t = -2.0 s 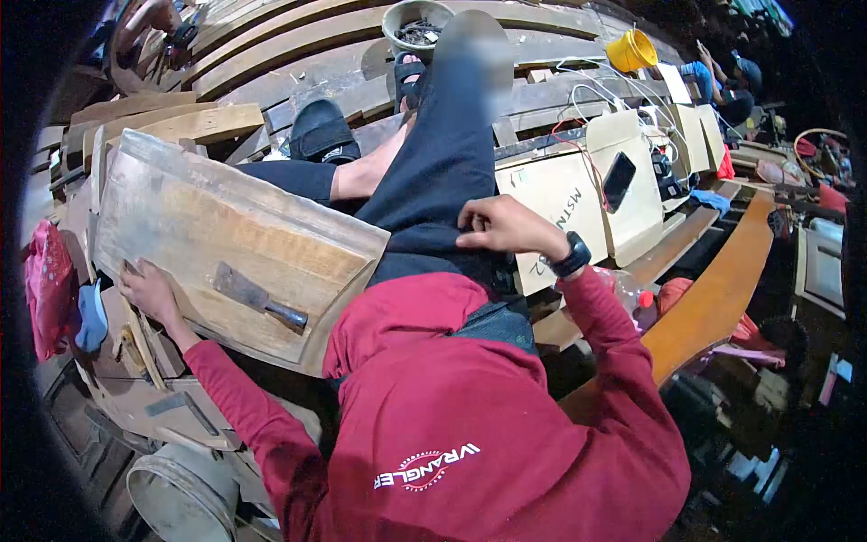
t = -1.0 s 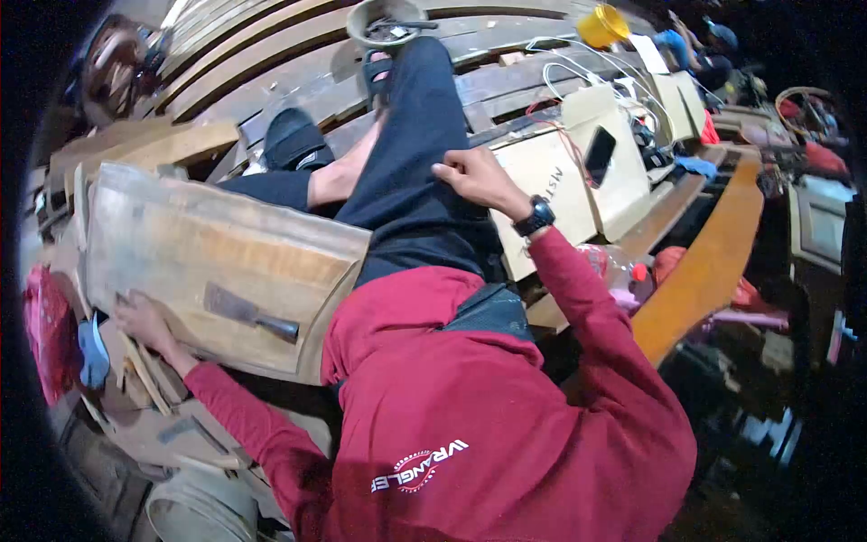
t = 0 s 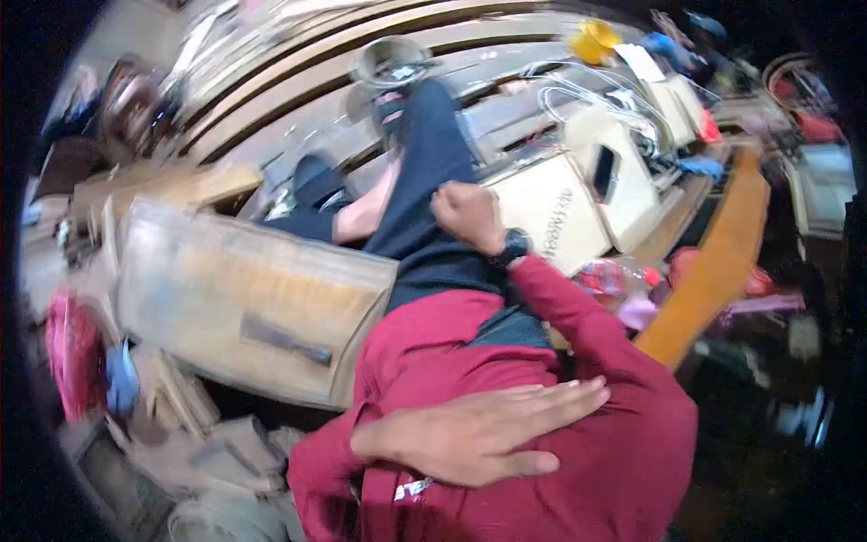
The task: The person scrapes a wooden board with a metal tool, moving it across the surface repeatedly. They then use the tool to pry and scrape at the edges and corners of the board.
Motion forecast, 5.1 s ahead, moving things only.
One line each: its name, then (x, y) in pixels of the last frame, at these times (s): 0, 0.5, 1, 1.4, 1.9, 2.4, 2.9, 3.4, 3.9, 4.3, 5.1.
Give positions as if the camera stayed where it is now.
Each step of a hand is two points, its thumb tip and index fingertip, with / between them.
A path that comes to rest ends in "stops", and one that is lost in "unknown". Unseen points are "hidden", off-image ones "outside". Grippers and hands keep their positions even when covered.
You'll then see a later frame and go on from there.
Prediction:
metal scraper with dark handle: (284, 340) (284, 340) (284, 340) (284, 340) (284, 340) (277, 334) (270, 311) (269, 313) (286, 319) (263, 324) (273, 326)
left hand: (551, 474)/(600, 395) (346, 494)/(340, 423) (261, 459)/(222, 394) (329, 480)/(320, 428) (229, 432)/(212, 397) outside outside outside (214, 330)/(210, 315) (249, 317)/(233, 305) (248, 317)/(232, 300)
right hand: (436, 196)/(447, 203) (434, 190)/(448, 199) (434, 191)/(449, 199) (430, 197)/(444, 204) (361, 269)/(353, 265) (302, 361)/(275, 330) (297, 333)/(263, 312) (292, 332)/(260, 311) (313, 339)/(278, 316) (293, 378)/(279, 358) (435, 183)/(409, 175)

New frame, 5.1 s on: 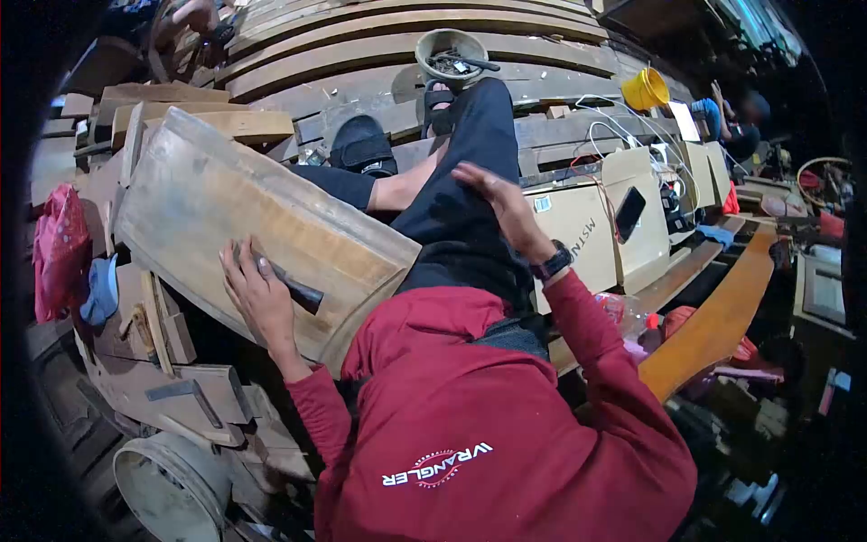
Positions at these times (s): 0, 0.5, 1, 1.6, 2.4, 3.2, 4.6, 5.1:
metal scraper with dark handle: (280, 278) (281, 274) (279, 275) (280, 275) (281, 276) (288, 270) (303, 280) (295, 274)
left hand: (261, 261)/(248, 240) (262, 261)/(248, 239) (262, 261)/(249, 238) (261, 260)/(248, 239) (262, 260)/(247, 238) (192, 255)/(176, 251) (184, 270)/(168, 269) (185, 268)/(166, 266)
right hand: (490, 179)/(463, 164) (526, 175)/(511, 169) (476, 232)/(482, 222) (483, 226)/(485, 221) (580, 202)/(583, 199) (329, 288)/(322, 267) (332, 292)/(305, 276) (330, 292)/(300, 268)

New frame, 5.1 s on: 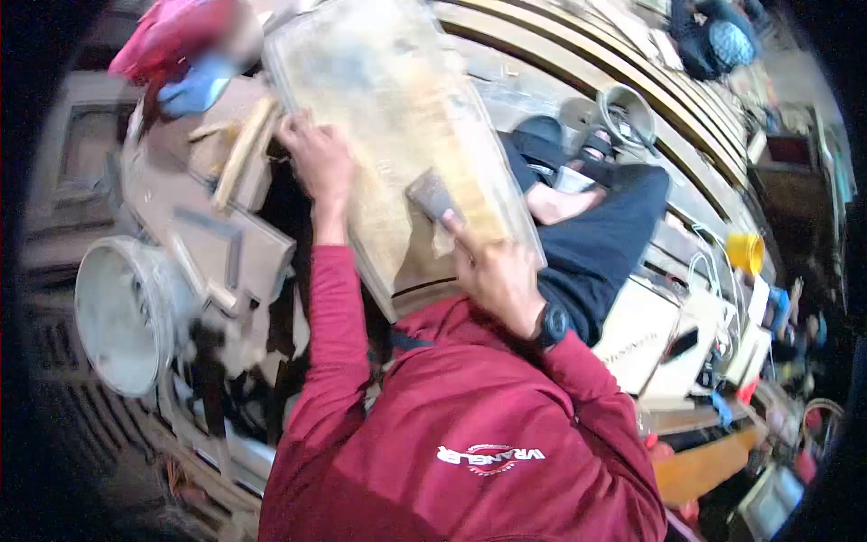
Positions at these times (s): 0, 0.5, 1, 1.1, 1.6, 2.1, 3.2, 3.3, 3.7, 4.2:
metal scraper with dark handle: (444, 213) (440, 200) (423, 186) (449, 223) (427, 199) (426, 194) (441, 199) (440, 196) (489, 208) (451, 196)
right hand: (463, 251)/(453, 212) (447, 242)/(443, 194) (429, 222)/(428, 180) (456, 264)/(455, 218) (435, 241)/(429, 190) (432, 238)/(429, 192) (451, 253)/(445, 196) (437, 256)/(440, 194) (498, 245)/(491, 206) (441, 228)/(431, 188)

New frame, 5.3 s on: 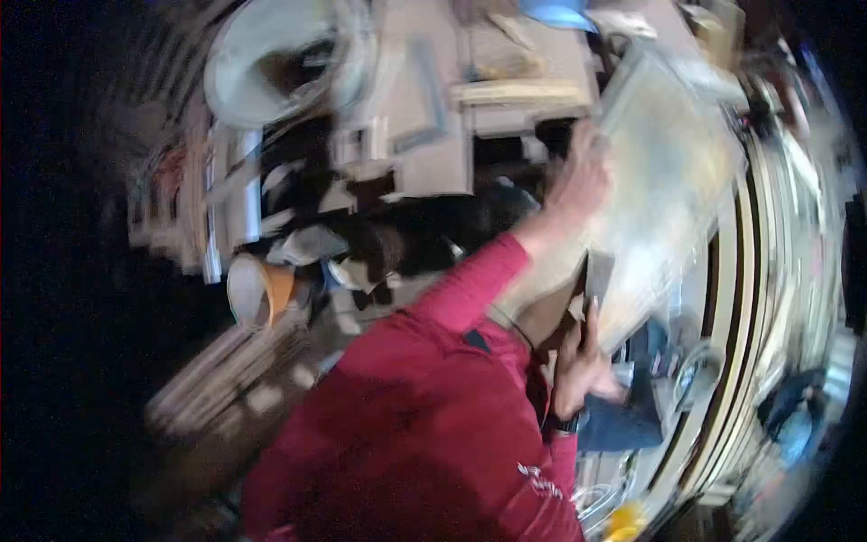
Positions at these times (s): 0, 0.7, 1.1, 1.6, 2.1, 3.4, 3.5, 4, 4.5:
metal scraper with dark handle: (595, 295) (642, 283) (618, 289) (593, 327) (588, 326) (586, 289) (600, 279) (593, 283) (580, 310)
wide wooden board: (637, 203) (648, 205) (647, 218) (621, 236) (609, 237) (612, 251) stops
left hand: (589, 163)/(603, 142) (618, 169)/(615, 142) (626, 171)/(626, 147) (620, 167)/(619, 142) (624, 173)/(623, 145) (611, 180)/(616, 154) stops
right hand: (580, 326)/(595, 303) (627, 314)/(641, 292) (590, 327)/(624, 295) (561, 346)/(598, 321) (561, 349)/(589, 326) (563, 316)/(585, 299) (572, 304)/(595, 286) (565, 311)/(591, 294) (553, 331)/(584, 315)

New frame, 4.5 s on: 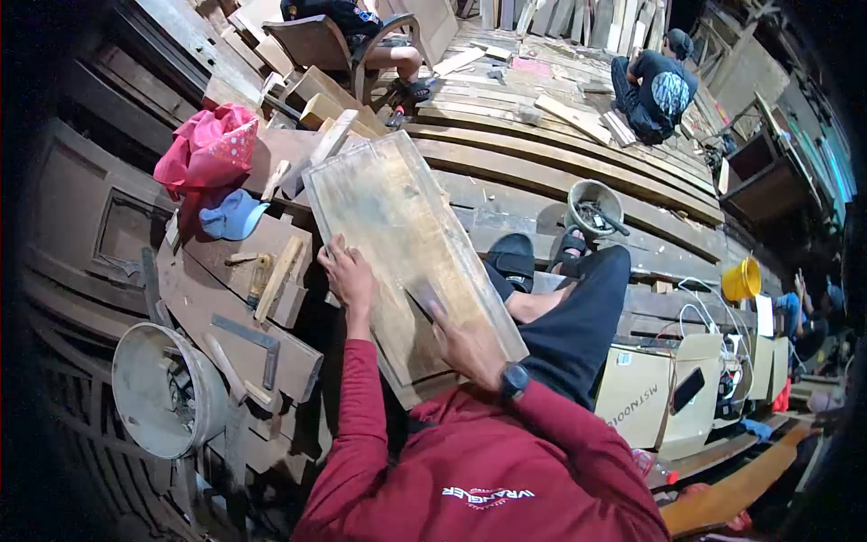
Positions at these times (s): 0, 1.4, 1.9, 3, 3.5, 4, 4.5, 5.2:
metal scraper with dark handle: (432, 306) (417, 277) (421, 289) (425, 277) (432, 294) (440, 313) (434, 306) (424, 293)
right hand: (444, 335)/(437, 303) (427, 304)/(419, 274) (434, 326)/(428, 288) (434, 308)/(426, 274) (439, 316)/(431, 292) (451, 336)/(440, 311) (444, 330)/(433, 302) (433, 316)/(423, 288)

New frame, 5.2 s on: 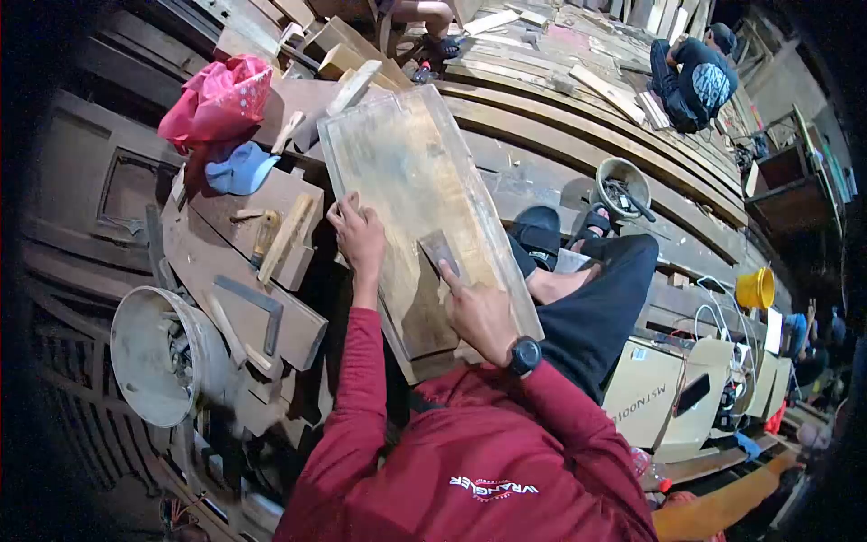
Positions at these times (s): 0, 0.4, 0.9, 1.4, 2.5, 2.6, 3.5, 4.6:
metal scraper with dark handle: (443, 264) (440, 254) (452, 205) (544, 218) (454, 271) (445, 256) (439, 257) (423, 226)
right hand: (450, 291)/(442, 259) (445, 279)/(438, 247) (459, 231)/(453, 209) (552, 248)/(551, 224) (461, 303)/(454, 271) (453, 285)/(445, 253) (433, 289)/(440, 248) (438, 264)/(426, 225)

